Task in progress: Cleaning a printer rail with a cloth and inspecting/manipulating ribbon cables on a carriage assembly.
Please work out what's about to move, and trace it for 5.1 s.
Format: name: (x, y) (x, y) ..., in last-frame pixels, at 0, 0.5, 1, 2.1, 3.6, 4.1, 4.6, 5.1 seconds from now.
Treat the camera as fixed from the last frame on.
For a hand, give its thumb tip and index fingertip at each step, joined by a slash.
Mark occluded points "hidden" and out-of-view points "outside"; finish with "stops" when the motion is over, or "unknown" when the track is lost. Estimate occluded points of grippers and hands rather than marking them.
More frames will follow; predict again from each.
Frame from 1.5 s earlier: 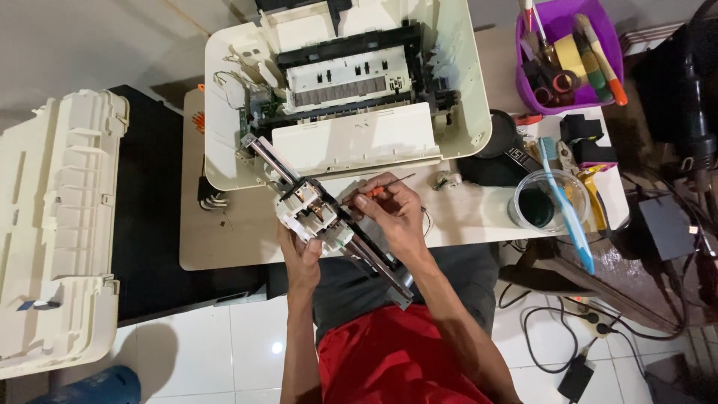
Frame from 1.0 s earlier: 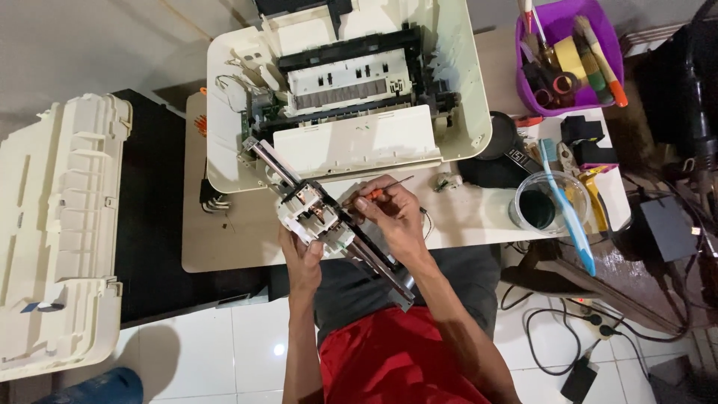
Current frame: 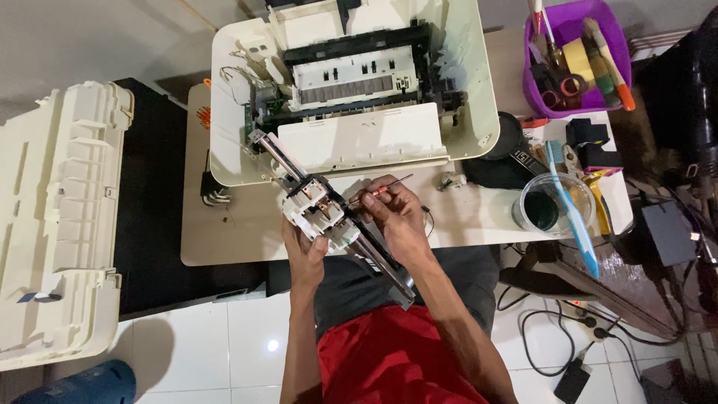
printer carriage rail assembly: (331, 218) (331, 218) (330, 219) (331, 218) (329, 220) (328, 219) (333, 233) (320, 245)
small orange screwdriver: (379, 191) (381, 193) (380, 195) (403, 196) (399, 187) (397, 201) stops
crumpled ink-stained white tissue: (452, 181) (452, 181) (452, 181) (452, 181) (452, 181) (448, 179) (438, 187) (442, 184)
left hand: (322, 237)/(284, 206) (324, 236)/(284, 205) (322, 237)/(284, 207) (321, 238)/(283, 208) (328, 243)/(294, 210) (331, 246)/(295, 207) (314, 248)/(285, 218) (277, 254)/(279, 241)
right hand: (365, 197)/(368, 190) (361, 200)/(367, 192) (364, 201)/(369, 195) (383, 199)/(388, 195) (411, 206)/(399, 196) (449, 191)/(448, 175) (446, 189)/(447, 180) (446, 186)/(453, 182)

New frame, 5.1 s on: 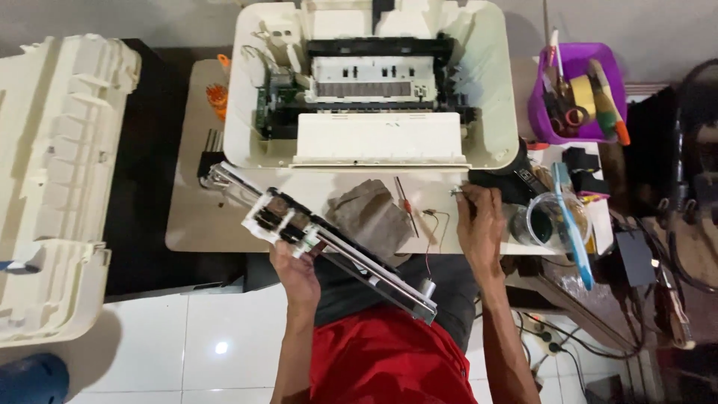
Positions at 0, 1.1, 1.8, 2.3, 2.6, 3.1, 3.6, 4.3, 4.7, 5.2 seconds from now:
printer carriage rail assembly: (321, 240) (346, 231) (340, 221) (334, 212) (333, 212) (336, 210) (342, 217) (333, 213) stops
small orange screwdriver: (406, 206) (406, 206) (406, 206) (406, 206) (406, 206) (406, 206) (397, 194) hidden hidden (370, 220)
crumpled ink-stained white tissue: (459, 191) hidden hidden (423, 212) (420, 208) (427, 202) (412, 190) (395, 207) (394, 219) (413, 196)
left hand: (280, 245)/(277, 233) (280, 217)/(283, 214) (292, 200)/(304, 212) (281, 199)/(304, 225) (288, 199)/(301, 222) (306, 213)/(310, 230) (331, 232)/(325, 240) (353, 232)/(347, 217) (374, 208)/(378, 202) (363, 198)/(380, 197)
right hand: (459, 194)/(466, 191) (403, 293)/(416, 260) (419, 257)/(425, 239) (421, 225)/(414, 209) (419, 220)/(411, 200) (407, 199)/(418, 205) (405, 200)/(414, 191) (390, 210)/(385, 197) (385, 222)/(383, 202) (424, 201)/(411, 181)

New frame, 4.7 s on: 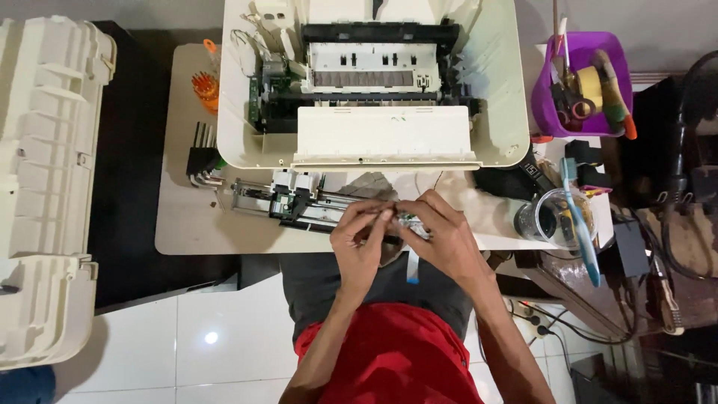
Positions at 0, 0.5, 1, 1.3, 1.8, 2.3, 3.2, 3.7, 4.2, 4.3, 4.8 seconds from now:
small orange screwdriver: hidden (392, 220) (403, 219) (411, 218) (423, 217) (419, 222) (391, 219) (389, 211) hidden hidden hidden
crumpled ink-stained white tissue: (408, 221) (428, 199) (424, 204) (430, 216) (428, 227) (425, 230) (418, 223) (410, 206) (404, 206) (404, 209) (410, 221)
left hand: (386, 210)/(390, 203) (375, 199)/(391, 197) (417, 214)/(417, 218) (421, 220)/(420, 227) (422, 224)/(422, 232) (421, 234)/(418, 236) (408, 222)/(407, 216) (401, 214)/(400, 203) (390, 210)/(394, 216) (390, 210)/(393, 216) (384, 207)/(393, 218)
right hand: (396, 222)/(394, 203) (440, 203)/(425, 182) (432, 208)/(433, 204) (443, 209)/(440, 212) (439, 228)/(431, 221) (424, 240)/(427, 226) (437, 213)/(432, 205) (413, 226)/(416, 196) (409, 218)/(413, 205) (414, 213)/(415, 209) (432, 204)/(426, 204)

